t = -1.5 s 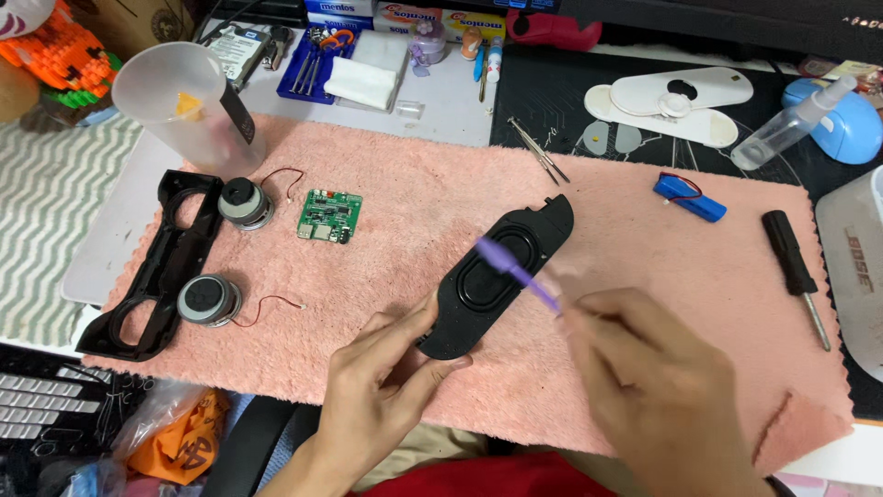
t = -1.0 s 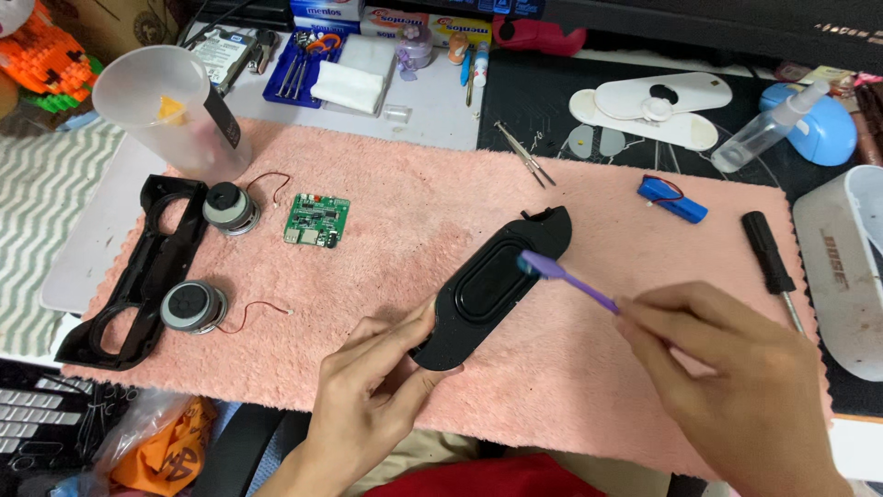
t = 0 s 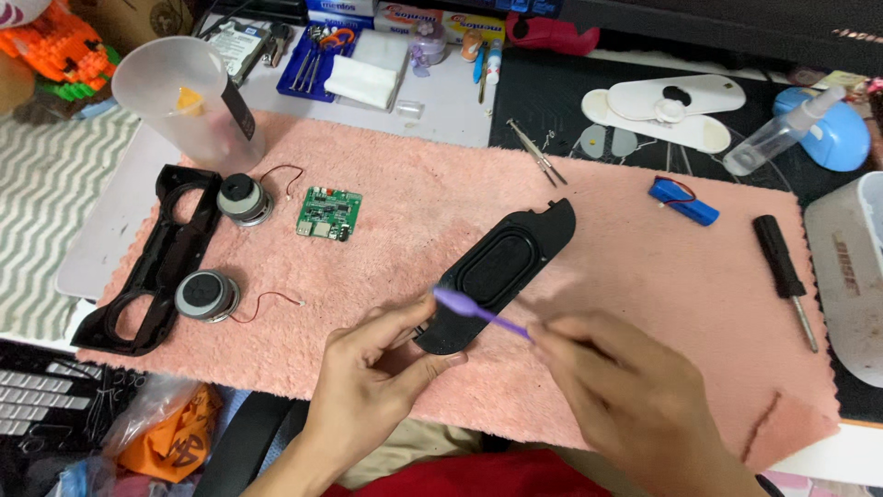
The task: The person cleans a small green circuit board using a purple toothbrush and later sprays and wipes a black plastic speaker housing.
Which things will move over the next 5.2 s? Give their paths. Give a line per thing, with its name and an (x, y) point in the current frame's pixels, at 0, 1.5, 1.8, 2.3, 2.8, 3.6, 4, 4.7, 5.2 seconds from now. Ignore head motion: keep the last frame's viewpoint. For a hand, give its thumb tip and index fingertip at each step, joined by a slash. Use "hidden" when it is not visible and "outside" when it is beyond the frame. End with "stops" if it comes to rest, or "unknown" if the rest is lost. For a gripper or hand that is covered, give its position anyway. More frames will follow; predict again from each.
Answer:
purple toothbrush: (510, 326) (524, 345) (594, 284) (569, 285) (577, 267) (631, 298) (512, 360) (542, 334) (536, 358)
black plastic speaker housing: (494, 276) (487, 268) (485, 269) (495, 276) (494, 275) (489, 280) (499, 279) (508, 288) (517, 289)
left hand: (459, 357)/(446, 301) (451, 353)/(432, 290) (451, 351)/(432, 289) (461, 359)/(441, 296) (461, 359)/(442, 298) (448, 321)/(453, 292) (484, 368)/(428, 263) (485, 377)/(439, 282) (482, 373)/(457, 284)
right hand: (544, 349)/(542, 357) (560, 360)/(557, 355) (604, 307)/(597, 298) (599, 320)/(588, 304) (597, 298)/(582, 271) (648, 316)/(643, 303) (563, 373)/(548, 363) (573, 355)/(555, 355) (547, 469)/(563, 349)

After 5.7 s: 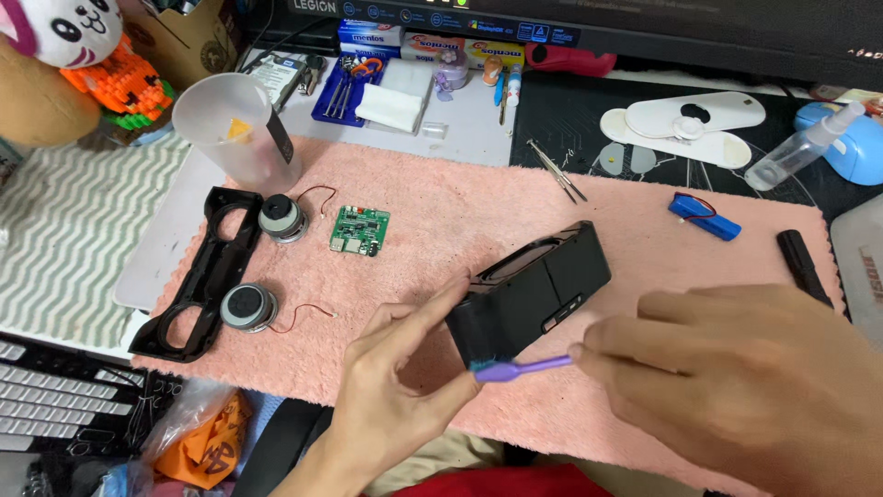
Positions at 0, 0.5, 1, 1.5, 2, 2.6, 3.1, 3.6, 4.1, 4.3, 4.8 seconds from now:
purple toothbrush: (563, 362) (539, 347) (533, 339) (520, 344) (580, 319) (550, 351) (568, 348) (600, 299) (604, 293) (629, 279) (627, 282)
black plastic speaker housing: (528, 294) (515, 288) (516, 288) (521, 287) (522, 289) (520, 289) (523, 288) (525, 285) (528, 285) (532, 287) (552, 274)
left hand: (491, 368)/(457, 281) (473, 362)/(436, 281) (481, 360)/(443, 284) (478, 363)/(445, 288) (481, 364)/(450, 293) (477, 366)/(447, 289) (480, 359)/(449, 285) (478, 360)/(450, 283) (485, 356)/(454, 280) (511, 355)/(462, 257) (591, 310)/(564, 223)
right hand: (615, 359)/(609, 357) (574, 348)/(559, 345) (562, 357)/(556, 361) (547, 380)/(540, 350) (593, 362)/(590, 352) (600, 366)/(596, 358) (604, 361)/(605, 360) (628, 328)/(627, 316) (629, 320)/(635, 305) (641, 310)/(640, 298) (644, 315)/(643, 305)

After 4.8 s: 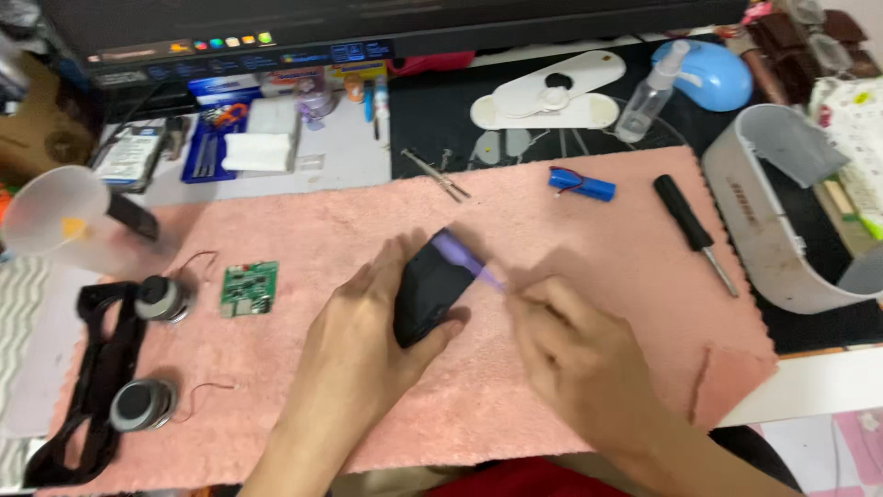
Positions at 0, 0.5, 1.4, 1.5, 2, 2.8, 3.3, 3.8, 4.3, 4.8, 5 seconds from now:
purple toothbrush: (494, 282) (512, 277) (513, 299) (488, 327) (493, 313) (499, 303) (475, 342) (472, 322) (539, 263) (508, 384) (490, 392)
black plastic speaker housing: (421, 293) (424, 292) (425, 294) (426, 293) (425, 294) (424, 293) (426, 293) (424, 294) (415, 284) (357, 387) (351, 388)
left hand: (467, 318)/(421, 238) (449, 319)/(421, 243) (446, 322)/(426, 251) (446, 324)/(423, 246) (446, 321)/(421, 246) (441, 324)/(415, 244) (439, 324)/(418, 251) (441, 323)/(417, 244) (434, 342)/(393, 240) (334, 444)/(385, 323) (328, 446)/(377, 325)
right hand: (517, 309)/(513, 300) (525, 316)/(525, 312) (522, 339)/(516, 327) (514, 351)/(514, 335) (512, 351)/(508, 331) (512, 333)/(505, 319) (509, 344)/(512, 357) (498, 325)/(489, 327) (551, 276)/(546, 264) (544, 359)/(529, 346) (530, 369)/(517, 348)

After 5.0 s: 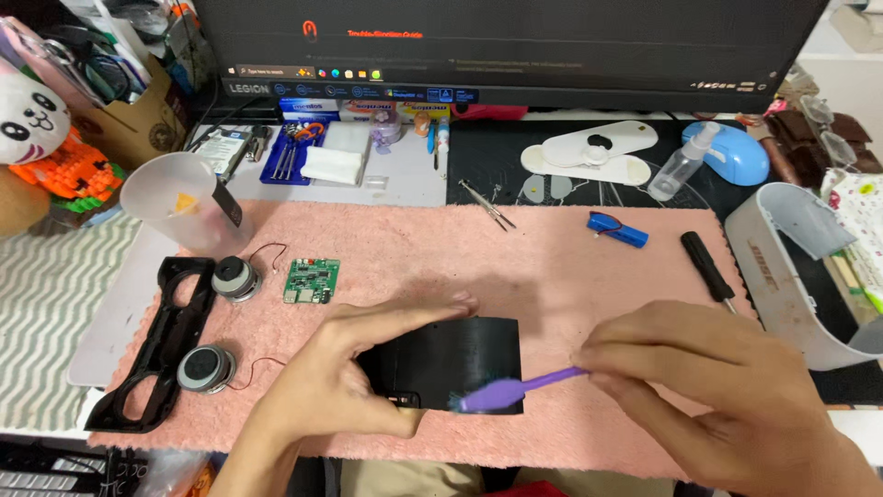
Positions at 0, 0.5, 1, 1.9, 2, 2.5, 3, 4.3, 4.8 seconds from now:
purple toothbrush: (563, 374) (599, 275) (554, 291) (561, 302) (556, 302) (553, 301) (498, 342) (479, 398) (494, 357)
black plastic speaker housing: (435, 363) (455, 363) (455, 362) (423, 389) (418, 387) (421, 375) (436, 329) (424, 306) (451, 333)
left hand: (407, 411)/(464, 313) (450, 318)/(483, 274) (455, 306)/(478, 274) (454, 325)/(479, 372) (450, 326)/(474, 370) (454, 313)/(472, 361) (440, 277)/(466, 278) (412, 263)/(436, 257) (448, 284)/(465, 261)
right hand: (600, 358)/(589, 341) (617, 281)/(616, 282) (582, 294)/(570, 289) (581, 306)/(564, 302) (582, 303)/(564, 301) (583, 309)/(559, 300) (555, 350)/(525, 338) (501, 396)/(487, 384) (529, 351)/(493, 358)

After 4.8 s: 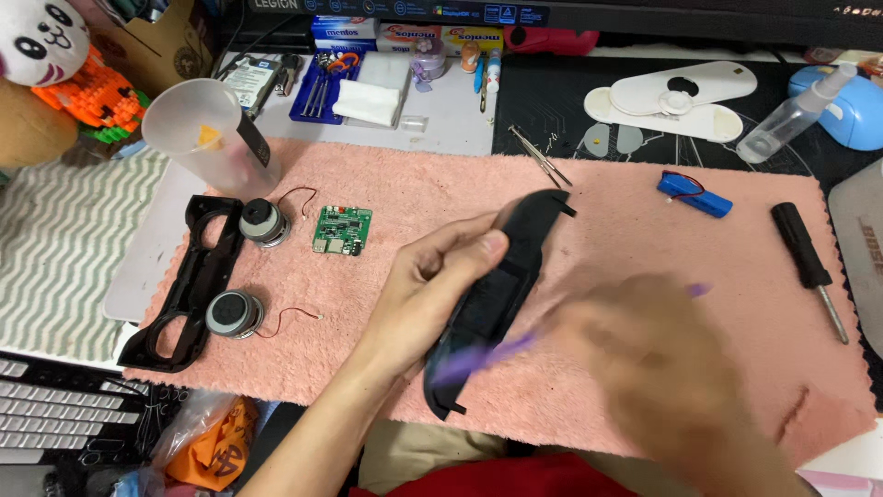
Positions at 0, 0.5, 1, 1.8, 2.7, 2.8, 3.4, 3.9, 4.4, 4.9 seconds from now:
purple toothbrush: (545, 331) (571, 289) (589, 280) (633, 248) (621, 262) (569, 321) (647, 271) (619, 283) (601, 307) (633, 298)
black plastic speaker housing: (494, 298) (483, 296) (475, 317) (463, 321) (474, 306) (473, 305) (471, 275) (478, 292) (475, 296) (471, 321)
left hand: (497, 242)/(515, 217) (489, 239)/(510, 215) (496, 250)/(523, 240) (498, 260)/(528, 282) (491, 235)/(530, 260) (491, 232)/(533, 256) (445, 204)/(529, 224) (486, 227)/(520, 241) (488, 239)/(512, 243) (495, 255)/(530, 318)
right hand: (588, 329)/(543, 332) (607, 356)/(596, 345) (626, 290)/(594, 299) (663, 236)/(638, 245) (653, 277)/(636, 267) (624, 324)/(590, 317) (675, 265)/(669, 264) (633, 288)/(596, 283) (599, 323)/(572, 312) (674, 291)/(622, 291)

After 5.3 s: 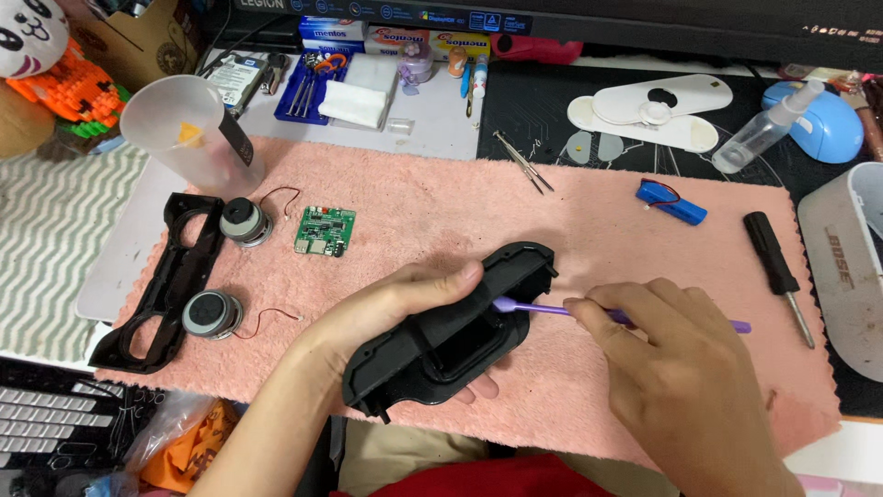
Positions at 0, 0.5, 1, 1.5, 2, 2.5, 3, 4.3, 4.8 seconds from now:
purple toothbrush: (607, 315) (560, 334) (570, 296) (586, 294) (594, 285) (605, 272) (569, 299) (503, 370) (395, 304)
black plastic speaker housing: (447, 331) (452, 312) (445, 322) (432, 329) (433, 333) (437, 325) (440, 318) (423, 286) (409, 271)
left hand: (481, 269)/(518, 317) (477, 260)/(507, 293) (473, 260)/(506, 304) (468, 269)/(487, 317) (481, 275)/(500, 320) (473, 259)/(517, 297) (463, 249)/(517, 305) (323, 224)/(429, 229) (333, 244)/(425, 233)
right hand: (633, 319)/(577, 304) (584, 365)/(575, 359) (602, 311)/(581, 303) (615, 294)/(590, 290) (619, 289)/(596, 282) (634, 263)/(608, 271) (587, 315)/(576, 299) (540, 400)/(512, 360) (429, 359)/(404, 310)

